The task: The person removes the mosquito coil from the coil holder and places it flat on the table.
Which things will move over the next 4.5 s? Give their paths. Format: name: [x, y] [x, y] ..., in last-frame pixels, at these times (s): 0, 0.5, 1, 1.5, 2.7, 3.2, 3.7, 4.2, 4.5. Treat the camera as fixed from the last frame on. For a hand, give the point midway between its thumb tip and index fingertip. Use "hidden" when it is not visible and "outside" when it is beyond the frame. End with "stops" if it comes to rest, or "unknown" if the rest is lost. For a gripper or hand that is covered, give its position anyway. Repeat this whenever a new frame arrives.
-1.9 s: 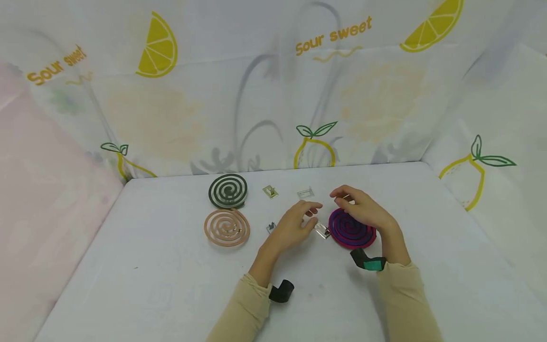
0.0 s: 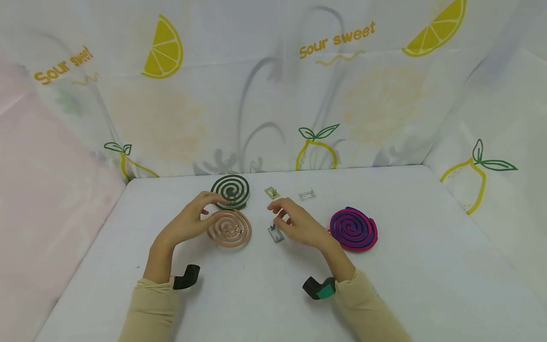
tan spiral mosquito coil: [229, 228] [229, 228] [229, 228] [229, 228] [230, 228] [229, 227] [232, 223] [238, 220] [239, 217]
left hand: [219, 211] [213, 220] [208, 224] [206, 228] [206, 229] [206, 227] [208, 225] [214, 225] [216, 223]
right hand: [266, 216] [249, 225] [244, 225] [242, 227] [241, 228] [239, 226] [242, 223] [248, 217] [249, 214]

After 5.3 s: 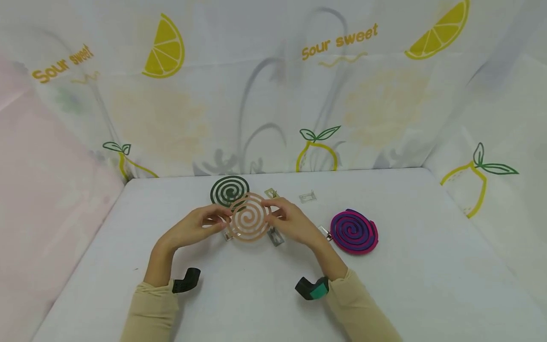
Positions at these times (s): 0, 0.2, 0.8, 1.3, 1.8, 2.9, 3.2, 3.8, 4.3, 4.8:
tan spiral mosquito coil: [250, 218] [252, 216] [261, 213] [268, 211] [273, 207] [282, 209] [287, 208] [294, 208] [300, 211] [304, 210]
left hand: [225, 222] [226, 221] [237, 212] [245, 211] [250, 208] [261, 209] [266, 209] [271, 209] [277, 209] [282, 209]
right hand: [258, 212] [260, 211] [269, 207] [277, 205] [282, 203] [291, 203] [296, 201] [302, 202] [306, 202] [311, 201]

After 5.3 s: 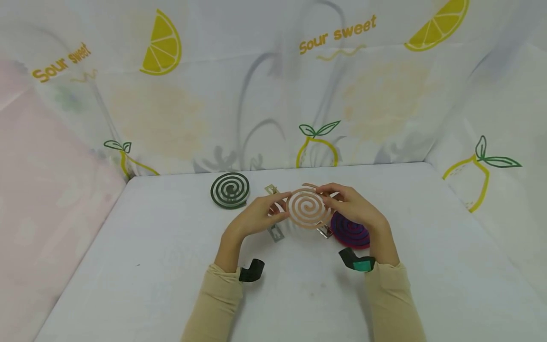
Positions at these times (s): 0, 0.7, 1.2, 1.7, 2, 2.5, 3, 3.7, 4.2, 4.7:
tan spiral mosquito coil: [308, 206] [318, 207] [323, 207] [331, 207] [335, 208] [342, 210] [351, 215] [354, 222] stops
left hand: [286, 205] [295, 205] [301, 206] [308, 206] [313, 207] [318, 210] [325, 216] [329, 224] [331, 228] [331, 229]
right hand: [315, 196] [323, 195] [328, 195] [334, 195] [338, 195] [345, 195] [353, 199] [357, 206] stops

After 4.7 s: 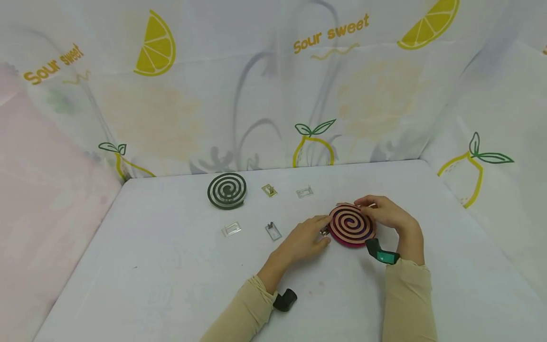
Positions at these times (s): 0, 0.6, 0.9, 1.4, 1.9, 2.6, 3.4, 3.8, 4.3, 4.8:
left hand: [328, 227] [324, 222] [306, 200] [256, 176] [220, 173] [205, 181] [198, 187] stops
right hand: [354, 207] [356, 195] [349, 183] [327, 180] [305, 185] [282, 191] [253, 192] [246, 190] [242, 190] [241, 190]

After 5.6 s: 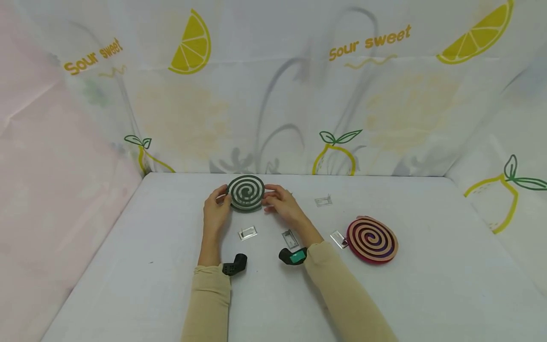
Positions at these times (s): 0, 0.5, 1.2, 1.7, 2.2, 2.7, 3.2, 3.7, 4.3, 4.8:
dark green spiral mosquito coil: [246, 192] [246, 193] [246, 192] [246, 192] [247, 192] [249, 193] [255, 195] [260, 194] [266, 196] [276, 198]
left hand: [223, 191] [222, 191] [222, 190] [223, 190] [222, 190] [225, 190] [231, 192] [236, 192] [244, 191] [254, 193]
right hand: [260, 193] [260, 193] [260, 192] [261, 193] [261, 193] [263, 195] [270, 195] [275, 194] [281, 195] [291, 195]

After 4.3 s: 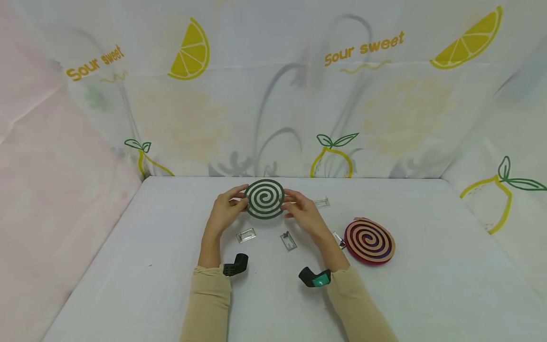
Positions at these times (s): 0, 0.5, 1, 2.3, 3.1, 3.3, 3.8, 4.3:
dark green spiral mosquito coil: [264, 199] [275, 200] [283, 199] [304, 201] [316, 203] [318, 203] [321, 205] [329, 207]
left hand: [243, 193] [253, 195] [261, 196] [281, 198] [292, 201] [294, 202] [297, 202] [303, 205]
right hand: [279, 197] [289, 197] [298, 195] [318, 194] [331, 196] [333, 195] [337, 197] [344, 197]

